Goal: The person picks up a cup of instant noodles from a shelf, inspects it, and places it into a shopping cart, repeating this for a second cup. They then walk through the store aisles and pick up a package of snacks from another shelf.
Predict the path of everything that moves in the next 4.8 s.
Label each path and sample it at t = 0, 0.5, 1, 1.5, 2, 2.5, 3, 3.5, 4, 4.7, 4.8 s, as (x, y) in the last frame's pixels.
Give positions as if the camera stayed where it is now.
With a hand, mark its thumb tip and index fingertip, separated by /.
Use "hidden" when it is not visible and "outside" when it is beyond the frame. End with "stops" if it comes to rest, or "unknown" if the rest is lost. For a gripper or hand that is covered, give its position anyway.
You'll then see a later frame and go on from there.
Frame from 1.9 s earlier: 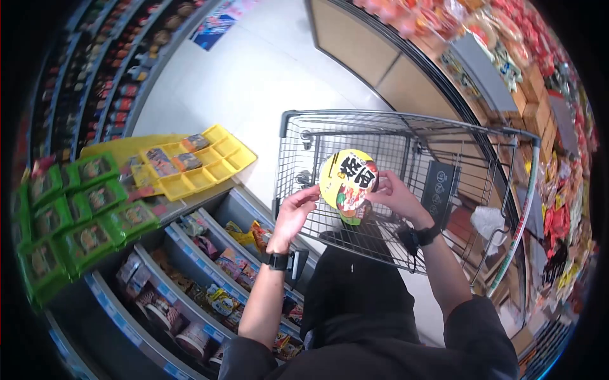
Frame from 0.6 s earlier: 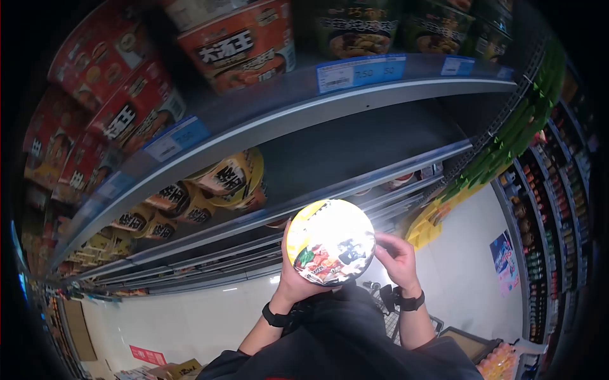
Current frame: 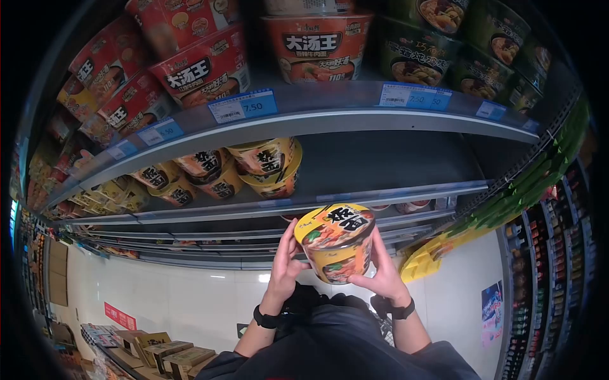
yellow instant noodle bowl: (336, 242) (327, 244) (334, 240) (333, 243) (339, 248) (345, 247) (351, 242) stops
left hand: (304, 260)/(287, 220) (291, 247)/(319, 238) (291, 249)/(311, 240) (294, 250)/(320, 239) (304, 262)/(325, 244) (317, 262)/(318, 239) (316, 252)/(324, 231) (318, 251)/(331, 237) (316, 251)/(324, 235) (323, 255)/(327, 236) (325, 256)/(327, 237)
right hand: (349, 277)/(372, 222) (355, 259)/(358, 233) (346, 281)/(374, 237) (365, 271)/(377, 241) (368, 276)/(373, 242) (379, 268)/(384, 236) (392, 258)/(389, 232) (384, 254)/(384, 231) (371, 266)/(376, 234) (366, 269)/(380, 233) (366, 268)/(381, 233)

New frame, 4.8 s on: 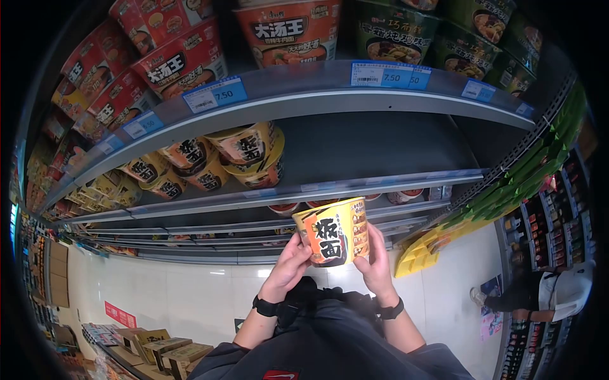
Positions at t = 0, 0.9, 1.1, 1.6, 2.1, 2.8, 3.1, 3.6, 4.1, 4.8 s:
yellow instant noodle bowl: (333, 232) (328, 230) (327, 229) (334, 233) (330, 220) (329, 147) (322, 148) (322, 147) (327, 149) (327, 149)
left hand: (308, 246)/(312, 227) (307, 258)/(291, 218) (286, 245)/(291, 222) (300, 255)/(299, 236) (306, 254)/(293, 219) (317, 184)/(293, 152) (315, 180)/(292, 151) (312, 183)/(295, 160) (332, 252)/(332, 239) (360, 318)/(367, 309)
right hand: (351, 257)/(367, 222) (356, 253)/(377, 209) (358, 242)/(370, 208) (374, 221)/(366, 236) (360, 242)/(376, 198) (333, 181)/(355, 139) (328, 175)/(354, 130) (328, 175)/(356, 136) (359, 228)/(382, 218) (370, 329)/(369, 328)

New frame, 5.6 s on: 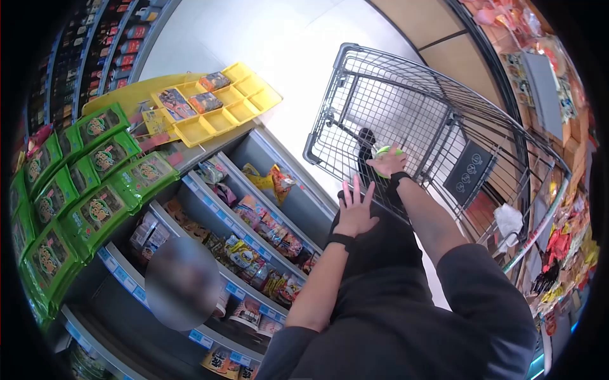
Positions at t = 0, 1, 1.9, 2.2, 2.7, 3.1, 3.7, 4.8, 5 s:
green instant noodle cup: (385, 152) (398, 157) (414, 180) (378, 209) (401, 298) (423, 297) (433, 346) (446, 357) (443, 377)
left hand: (377, 220)/(372, 183) (374, 213)/(370, 187) (361, 314)/(358, 309) (411, 314)/(411, 309) (448, 318)/(446, 313) (470, 309)/(471, 304) (479, 324)/(481, 319) (482, 337)/(483, 334) (483, 337)/(483, 336)
right hand: (368, 163)/(398, 146) (394, 168)/(398, 156) (408, 194)/(423, 165) (381, 231)/(371, 208) (400, 315)/(386, 308) (427, 309)/(411, 305) (438, 347)/(428, 353) (447, 361)/(441, 361) (445, 376)/outside

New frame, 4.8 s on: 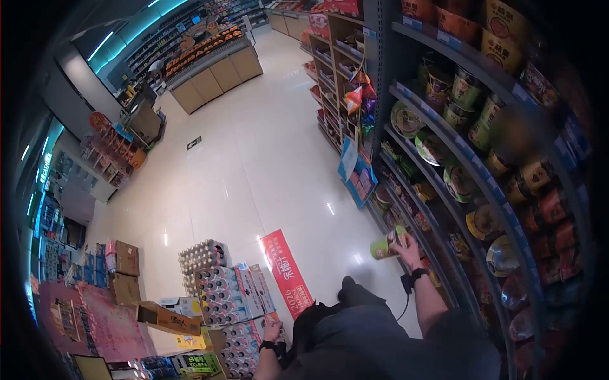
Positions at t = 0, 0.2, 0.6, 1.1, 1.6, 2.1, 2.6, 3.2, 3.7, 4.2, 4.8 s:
green instant noodle cup: (387, 244) (389, 149) (383, 57) (389, 63) hidden hidden hidden hidden hidden hidden hidden
left hand: (282, 322)/(282, 324) (271, 304)/(273, 308) (244, 231)/(246, 233) (232, 176)/(232, 180) (242, 125)/(243, 130) (238, 95)/(238, 98) (235, 85)/(236, 90) (285, 43)/(285, 47) (325, 15)/(330, 17) (358, 7)/(362, 9) (402, 11)/(406, 13)
right hand: (394, 247)/(406, 235) (388, 164)/(406, 138) (382, 75)/(385, 49) (387, 69)/(395, 61) (344, 183)/(347, 186) (279, 73)/(283, 75) (284, 67)/(287, 70) (310, 61)/(310, 65) (345, 41)/(347, 45) (363, 49)/(362, 52) (400, 52)/(399, 54)

